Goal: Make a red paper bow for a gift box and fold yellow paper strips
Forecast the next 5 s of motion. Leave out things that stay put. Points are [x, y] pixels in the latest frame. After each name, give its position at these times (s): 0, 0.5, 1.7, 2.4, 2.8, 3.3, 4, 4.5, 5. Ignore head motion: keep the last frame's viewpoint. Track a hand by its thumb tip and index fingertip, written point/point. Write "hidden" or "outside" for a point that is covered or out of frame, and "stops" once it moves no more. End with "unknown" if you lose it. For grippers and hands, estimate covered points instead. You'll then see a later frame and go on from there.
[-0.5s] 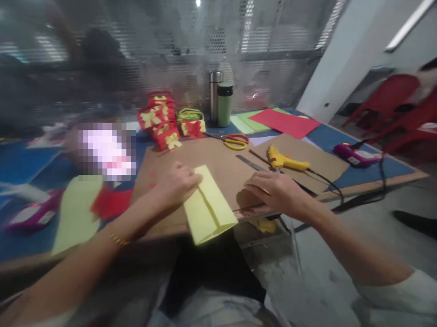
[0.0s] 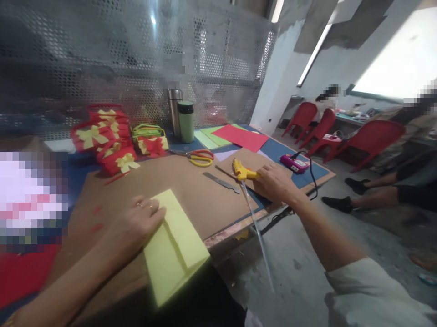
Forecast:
folded yellow paper sheet: [173, 245] [176, 243] [179, 263] [180, 262] [180, 263] [180, 263] [179, 263] [184, 262] [188, 251]
left hand: [153, 214]/[163, 217] [157, 214]/[164, 220] [165, 227]/[170, 231] [165, 231]/[170, 231] [163, 233]/[171, 235] [165, 221]/[171, 226] [170, 217]/[171, 223] [175, 218]/[173, 221] [175, 221]/[172, 216]
right hand: [257, 177]/[258, 178] [262, 163]/[264, 169] [204, 224]/[192, 229] [197, 226]/[186, 231] [203, 224]/[190, 230] [199, 222]/[188, 230] [202, 222]/[190, 229] [202, 211]/[182, 205] [185, 209]/[190, 213]

